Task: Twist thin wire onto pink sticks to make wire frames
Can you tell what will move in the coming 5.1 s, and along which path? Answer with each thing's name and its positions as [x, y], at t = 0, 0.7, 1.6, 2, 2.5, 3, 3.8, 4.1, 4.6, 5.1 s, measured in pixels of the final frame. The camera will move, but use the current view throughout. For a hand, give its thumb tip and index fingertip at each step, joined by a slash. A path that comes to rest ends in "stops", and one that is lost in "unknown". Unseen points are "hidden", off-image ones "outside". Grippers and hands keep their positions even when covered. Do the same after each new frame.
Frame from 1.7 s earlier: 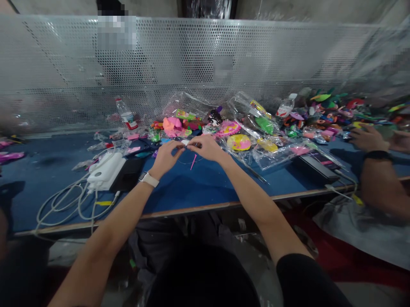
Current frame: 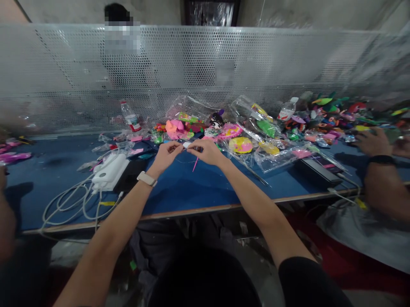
left hand: [185, 147]/[183, 150] [188, 154]/[185, 157] [186, 151]/[186, 149] [186, 148]/[187, 150] [187, 150]/[187, 154] [186, 154]/[184, 159] [176, 145]/[177, 144] [182, 152]/[180, 155] [181, 150]/[178, 156] [180, 146]/[175, 157]

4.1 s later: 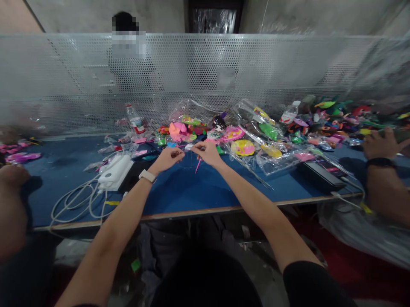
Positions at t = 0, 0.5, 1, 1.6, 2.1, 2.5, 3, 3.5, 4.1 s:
leaf-shaped wire frame: [188, 159] [187, 160] [187, 160] [188, 160] [188, 161] [188, 161] [188, 160] [189, 160] [189, 151]
right hand: [189, 147]/[192, 151] [190, 148]/[191, 154] [190, 147]/[195, 157] [190, 147]/[194, 157] [190, 148]/[195, 158] [190, 148]/[195, 157] [192, 145]/[196, 154] [192, 145]/[198, 155] [191, 148]/[188, 141]

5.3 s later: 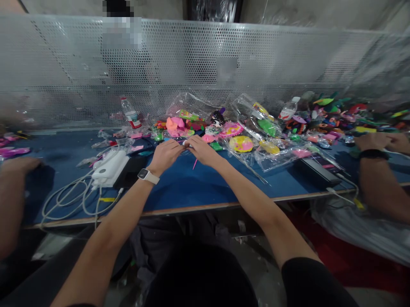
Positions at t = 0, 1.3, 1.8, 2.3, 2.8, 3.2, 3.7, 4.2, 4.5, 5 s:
leaf-shaped wire frame: hidden [192, 157] [191, 160] [190, 170] stops
dark blue wire cutters: [143, 145] [143, 145] [143, 145] [143, 145] [146, 145] [148, 146] [150, 146] [145, 119] [162, 122] [168, 135]
thin straight wire piece: hidden hidden hidden hidden hidden hidden hidden [236, 150] [194, 124] hidden
left hand: [186, 149]/[184, 153] [184, 145]/[181, 150] [185, 148]/[183, 152] [185, 155]/[182, 158] [163, 150]/[159, 146] [152, 145]/[154, 137] [156, 148]/[157, 143] [145, 121]/[144, 119] [157, 115]/[162, 117] [165, 128]/[171, 132]
right hand: [186, 148]/[183, 149] [248, 164]/[249, 166] [245, 166]/[250, 165] [247, 168]/[251, 164] [255, 166]/[256, 161] [257, 167]/[260, 164] [273, 172]/[272, 172] [238, 154]/[236, 155] [195, 130]/[197, 126] [183, 139]/[186, 137]

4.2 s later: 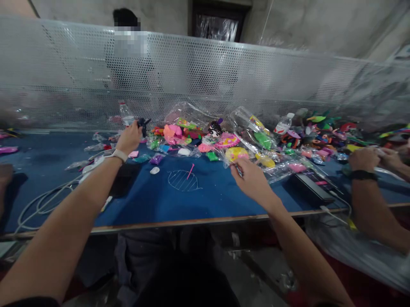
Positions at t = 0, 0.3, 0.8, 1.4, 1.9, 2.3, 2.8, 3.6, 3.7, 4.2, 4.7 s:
dark blue wire cutters: [142, 126] [157, 131] [162, 144] [161, 145] [165, 141] [173, 145] [174, 145] [177, 148] [178, 148] [172, 150] [173, 149]
thin straight wire piece: [231, 163] [190, 135] hidden hidden [186, 143] [183, 147] [183, 145] hidden hidden hidden hidden
left hand: [142, 128]/[141, 125] [154, 124]/[158, 125] [161, 136]/[167, 140] [163, 137]/[180, 141] [171, 144]/[176, 145] [179, 150]/[176, 150] [178, 151]/[176, 152] [181, 155]/[177, 151] [180, 155]/[177, 151] [176, 154]/[177, 151] [177, 154]/[177, 152]
right hand: [233, 167]/[231, 168] [190, 141]/[193, 136] [179, 148]/[181, 146] [181, 146]/[181, 146] [186, 143]/[186, 146] [185, 146]/[182, 146] [185, 147]/[181, 147] [185, 148]/[182, 149] [185, 148]/[182, 149] [181, 151]/[178, 150] [180, 150]/[178, 151]

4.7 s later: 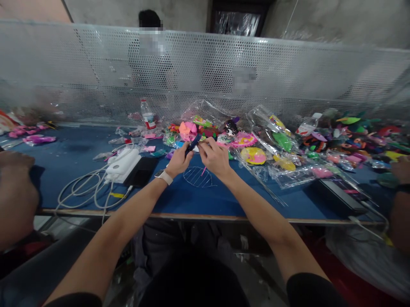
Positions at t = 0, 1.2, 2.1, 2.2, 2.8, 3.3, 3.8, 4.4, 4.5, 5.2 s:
dark blue wire cutters: [193, 144] [205, 150] [198, 147] [198, 147] [198, 149] [195, 147] [175, 130] [169, 137] [167, 138] [149, 148]
left hand: [194, 149]/[194, 148] [203, 153]/[202, 161] [194, 142]/[197, 161] [194, 141]/[196, 161] [195, 141]/[199, 160] [194, 140]/[200, 158] [180, 132]/[173, 129] [171, 138]/[167, 132] [174, 135]/[171, 129] [190, 147]/[192, 149]
right hand: [199, 146]/[195, 146] [207, 149]/[205, 141] [209, 145]/[204, 142] [209, 145]/[204, 143] [210, 143]/[205, 141] [212, 140]/[203, 134] [218, 136]/[212, 130] [213, 135]/[207, 132] [216, 133]/[211, 130] [207, 144]/[205, 145]

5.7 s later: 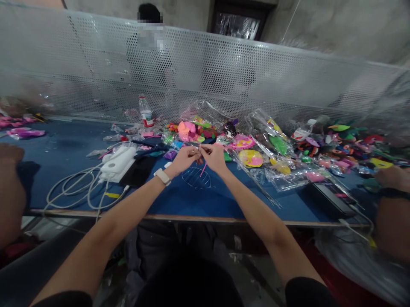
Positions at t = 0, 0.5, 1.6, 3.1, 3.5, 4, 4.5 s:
leaf-shaped wire frame: [197, 178] [197, 178] [198, 176] [195, 158] [196, 158] [198, 163] [201, 165]
thin straight wire piece: [200, 148] [202, 146] [201, 157] [209, 147] stops
left hand: [202, 154]/[200, 157] [195, 151]/[193, 155] [201, 158]/[199, 159] [192, 148]/[191, 152] [192, 149]/[192, 150] [193, 156]/[199, 156] [200, 153]/[202, 161]
right hand: [200, 147]/[197, 147] [210, 148]/[207, 147] [200, 164]/[200, 163] [224, 149]/[224, 151] [221, 145]/[222, 148] [217, 137]/[216, 139] [214, 136]/[214, 139]

